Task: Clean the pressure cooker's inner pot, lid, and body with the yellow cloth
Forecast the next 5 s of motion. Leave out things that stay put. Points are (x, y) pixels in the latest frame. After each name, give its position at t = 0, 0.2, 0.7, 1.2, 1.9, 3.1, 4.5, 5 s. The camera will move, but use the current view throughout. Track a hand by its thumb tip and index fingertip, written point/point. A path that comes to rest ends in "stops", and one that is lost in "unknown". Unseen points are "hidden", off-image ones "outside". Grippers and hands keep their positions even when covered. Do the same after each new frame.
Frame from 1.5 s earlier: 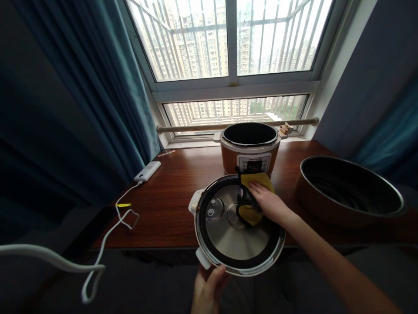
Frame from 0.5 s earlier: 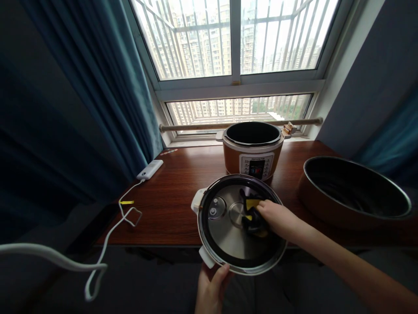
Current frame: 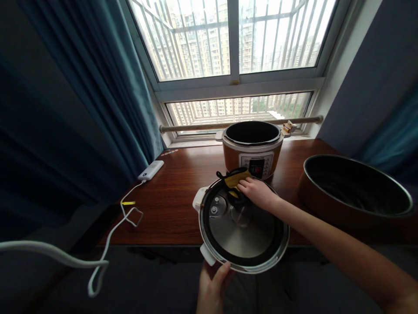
pressure cooker lid: (243, 224) (241, 221) (241, 219) (241, 220) (235, 222) (232, 222) (236, 220) (238, 219)
yellow cloth with black trim: (236, 183) (254, 192) (241, 239) (243, 233) (235, 235) (208, 244) hidden hidden
left hand: (227, 259)/(215, 245) (225, 256)/(217, 246) (226, 253)/(218, 242) (220, 260)/(216, 241) (227, 255)/(239, 248) (196, 270)/(219, 250) unknown
right hand: (245, 190)/(242, 190) (262, 204)/(258, 203) (245, 259)/(240, 253) (248, 246)/(244, 228) (271, 208)/(261, 206) (268, 208)/(261, 209) (273, 203)/(264, 199) (273, 201)/(264, 198)

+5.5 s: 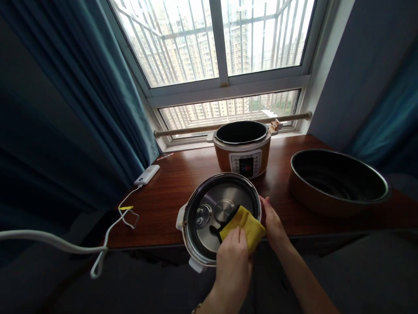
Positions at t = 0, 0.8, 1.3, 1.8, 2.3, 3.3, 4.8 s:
pressure cooker lid: (221, 219) (192, 210) (189, 228) (194, 229) (199, 223) (205, 220) (205, 220)
yellow cloth with black trim: (243, 227) (189, 230) (156, 232) (154, 244) (130, 247) (172, 223) (206, 247)
right hand: (266, 197)/(253, 193) (246, 214)/(237, 212) (185, 224)/(199, 182) (190, 216)/(194, 183) (195, 214)/(195, 184) (218, 255)/(223, 225) (208, 272)/(197, 258)

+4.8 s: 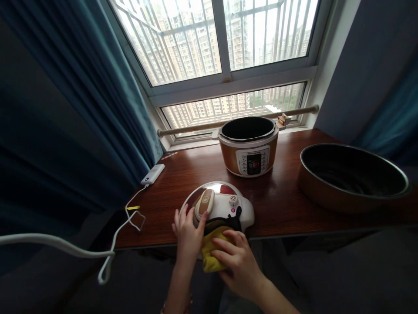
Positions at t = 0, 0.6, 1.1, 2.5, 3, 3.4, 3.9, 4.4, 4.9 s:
yellow cloth with black trim: (218, 245) (263, 205) (224, 204) (230, 182) (248, 218) (223, 255) (239, 279) (260, 277) (207, 200)
left hand: (205, 213)/(196, 207) (207, 211)/(202, 207) (207, 211)/(201, 208) (207, 211)/(200, 207) (208, 211)/(202, 207) (208, 211)/(202, 207) (208, 211)/(201, 207) (210, 196)/(193, 186) (187, 216)/(180, 204)
right hand: (222, 271)/(210, 256) (262, 203)/(259, 202) (222, 222)/(216, 220) (229, 182)/(226, 183) (248, 240)/(242, 227) (229, 277)/(216, 267) (244, 289)/(235, 284) (274, 268)/(260, 268) (203, 218)/(199, 206)

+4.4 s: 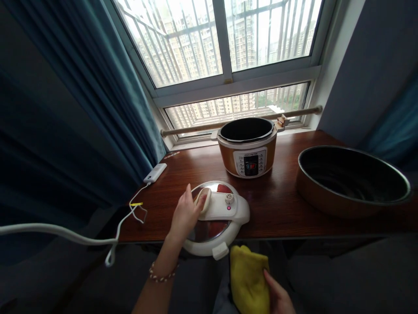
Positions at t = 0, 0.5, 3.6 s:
yellow cloth with black trim: (250, 278) (200, 199) (205, 175)
left hand: (204, 196)/(190, 185) (181, 215)/(175, 203) (201, 164)/(212, 170)
right hand: (264, 270)/(250, 269) (195, 217)/(192, 205) (262, 252)/(257, 249)

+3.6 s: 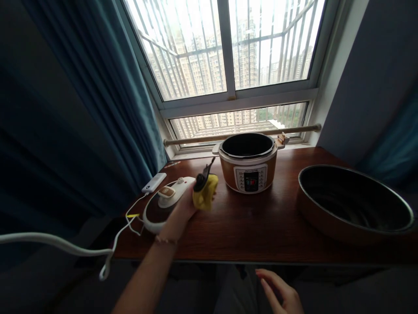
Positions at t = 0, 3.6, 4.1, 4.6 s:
yellow cloth with black trim: (205, 190) (271, 140) (276, 149) (283, 160)
orange and white pressure cooker body: (248, 163) (245, 167) (245, 174) (244, 182)
left hand: (203, 179)/(213, 185) (209, 157)/(212, 166) unknown
right hand: (262, 281)/(256, 276) (268, 138)/(271, 137) unknown

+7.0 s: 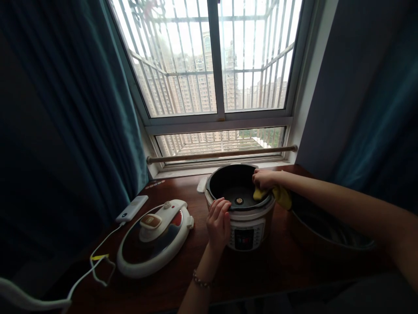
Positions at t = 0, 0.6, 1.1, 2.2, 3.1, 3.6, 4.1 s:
yellow cloth with black trim: (269, 188) (264, 183) hidden (257, 220) (220, 208) (211, 192) (217, 179)
left hand: (226, 214)/(232, 205) (225, 214)/(231, 204) (225, 214)/(231, 204) (226, 214)/(233, 205) (248, 218)/(244, 208) (217, 186)/(219, 190) (225, 162)/(223, 162)

